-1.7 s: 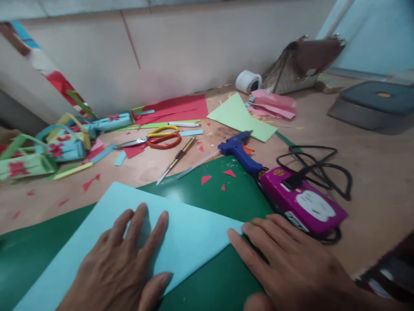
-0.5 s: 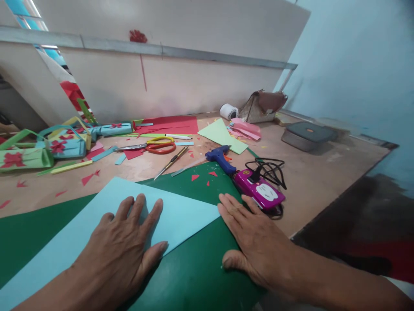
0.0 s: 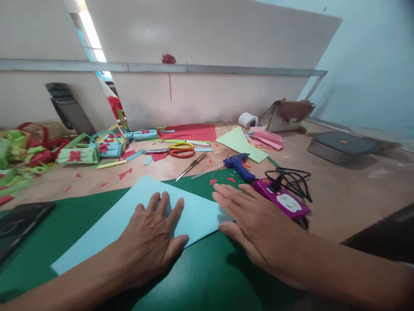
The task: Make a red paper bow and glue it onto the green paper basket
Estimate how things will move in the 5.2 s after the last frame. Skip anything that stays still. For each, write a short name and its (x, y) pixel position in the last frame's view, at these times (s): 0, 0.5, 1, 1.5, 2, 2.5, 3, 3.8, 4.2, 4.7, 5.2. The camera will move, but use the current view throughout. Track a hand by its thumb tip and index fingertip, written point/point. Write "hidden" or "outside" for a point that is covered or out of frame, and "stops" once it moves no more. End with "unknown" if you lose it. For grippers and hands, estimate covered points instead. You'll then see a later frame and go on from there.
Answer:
left hand: (182, 232)/(182, 202) (184, 231)/(178, 200) (183, 231)/(177, 200) (205, 270)/(201, 219) outside/(187, 239) outside/(113, 270) outside/(194, 243) outside/(198, 249) outside/(195, 253) outside/(198, 249) (203, 306)/(206, 245)
right hand: (216, 221)/(210, 200) (181, 202)/(171, 190) (191, 204)/(175, 194) (210, 209)/(191, 199) (210, 207)/(192, 199) (211, 208)/(193, 199) (212, 229)/(194, 240) (248, 224)/(222, 232) (277, 223)/(244, 220) (258, 222)/(234, 222) (231, 224)/(211, 230)

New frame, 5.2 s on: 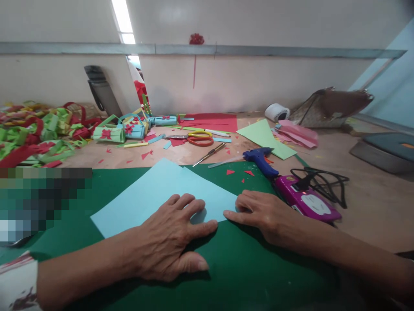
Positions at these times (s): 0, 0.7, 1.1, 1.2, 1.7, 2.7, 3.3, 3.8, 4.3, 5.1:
light blue paper sheet: (165, 192) (168, 200) (166, 202) (166, 202) (168, 199) (176, 193) (179, 186) (167, 166) (180, 191) (187, 233)
left hand: (213, 278)/(219, 229) (127, 275)/(153, 240) (96, 276)/(121, 248) (91, 277)/(117, 250) (134, 266)/(146, 232) (121, 191)/(126, 180) (140, 190)/(154, 192) (137, 173)/(137, 185) (114, 203)/(146, 190) (136, 215)/(162, 212)
right hand: (246, 215)/(224, 217) (246, 210)/(223, 215) (246, 209)/(223, 215) (246, 209)/(222, 216) (226, 190)/(215, 181) (208, 178)/(220, 183) (209, 173)/(217, 177) (211, 182)/(205, 158) (221, 170)/(208, 165) (227, 198)/(206, 200)

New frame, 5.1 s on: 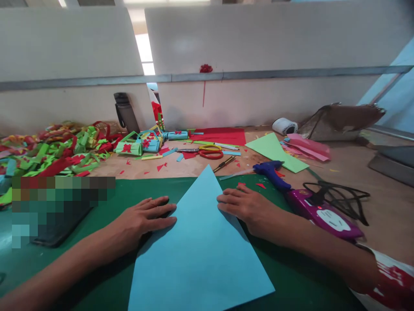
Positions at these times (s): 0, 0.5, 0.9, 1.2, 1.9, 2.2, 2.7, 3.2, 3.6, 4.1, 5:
light blue paper sheet: (202, 246) (202, 246) (207, 243) (200, 245) (191, 234) (194, 235) (196, 233) (188, 222) (187, 201) (195, 205) (196, 198)
left hand: (154, 225)/(178, 223) (130, 304)/(155, 250) (158, 270)/(176, 230) (170, 232)/(177, 205) (193, 190)/(195, 186) (196, 187)/(199, 186) (197, 188)/(200, 188) (177, 181)/(188, 183) (118, 201)/(158, 205) unknown
right hand: (240, 212)/(219, 213) (246, 215)/(224, 214) (231, 205)/(225, 189) (225, 198)/(223, 181) (247, 270)/(249, 262) (271, 287)/(244, 261) (241, 207)/(228, 199) (220, 230)/(212, 224) (220, 201)/(224, 213) (223, 223)/(221, 222) (219, 204)/(237, 213)

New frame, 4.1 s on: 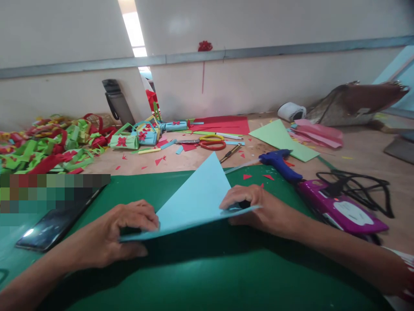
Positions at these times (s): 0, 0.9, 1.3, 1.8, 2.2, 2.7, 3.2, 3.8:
light blue paper sheet: (197, 200) (198, 193) (196, 192) (196, 192) (197, 192) (195, 194) stops
right hand: (229, 219)/(227, 219) (224, 198)/(244, 207) (222, 198)/(240, 209) (222, 196)/(238, 206) (222, 197)/(238, 210) (224, 201)/(234, 212) (227, 202)/(242, 212) (227, 203)/(242, 212)

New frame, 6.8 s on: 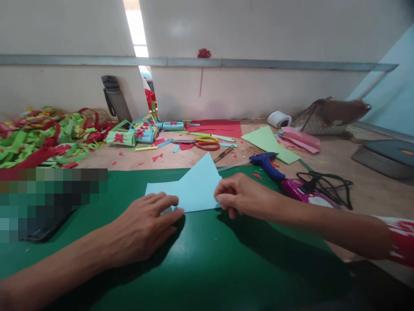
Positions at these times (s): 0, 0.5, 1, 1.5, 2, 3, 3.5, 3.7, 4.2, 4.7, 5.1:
light blue paper sheet: (191, 190) (187, 188) (191, 191) (192, 190) (193, 190) (199, 186) (195, 189) (195, 188) (192, 192) (193, 189) (186, 190)
left hand: (169, 223)/(181, 215) (180, 224)/(187, 221) (178, 222)/(188, 221) (177, 221)/(188, 222) (178, 220)/(190, 221) (201, 213)/(183, 222) (169, 217)/(142, 233) (159, 219)/(131, 236) (167, 199)/(157, 207) (215, 253)/(221, 209) (208, 246)/(216, 207)
right hand: (220, 201)/(219, 207) (190, 214)/(202, 213) (214, 212)/(225, 210) (233, 208)/(247, 209) (244, 204)/(246, 209) (221, 216)/(210, 212) (222, 216)/(209, 210) (223, 215)/(209, 210) (219, 220)/(210, 215) (252, 189)/(245, 195) (218, 160)/(218, 151)

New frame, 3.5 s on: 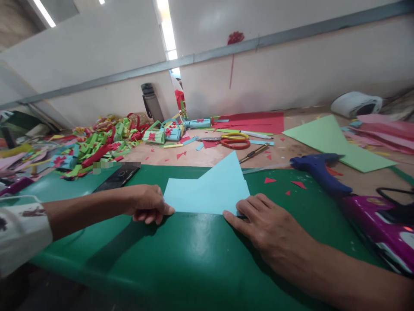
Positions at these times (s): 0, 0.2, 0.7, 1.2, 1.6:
light blue paper sheet: (212, 190) (212, 190) (209, 194) (208, 190) (201, 190)
left hand: (182, 214)/(158, 223) (174, 214)/(150, 223) (179, 197)/(173, 202) (223, 265)/(239, 218) (217, 255)/(234, 214)
right hand: (242, 227)/(226, 216) (242, 225)/(226, 216) (237, 229)/(227, 221) (286, 201)/(276, 207) (245, 160)/(246, 151)

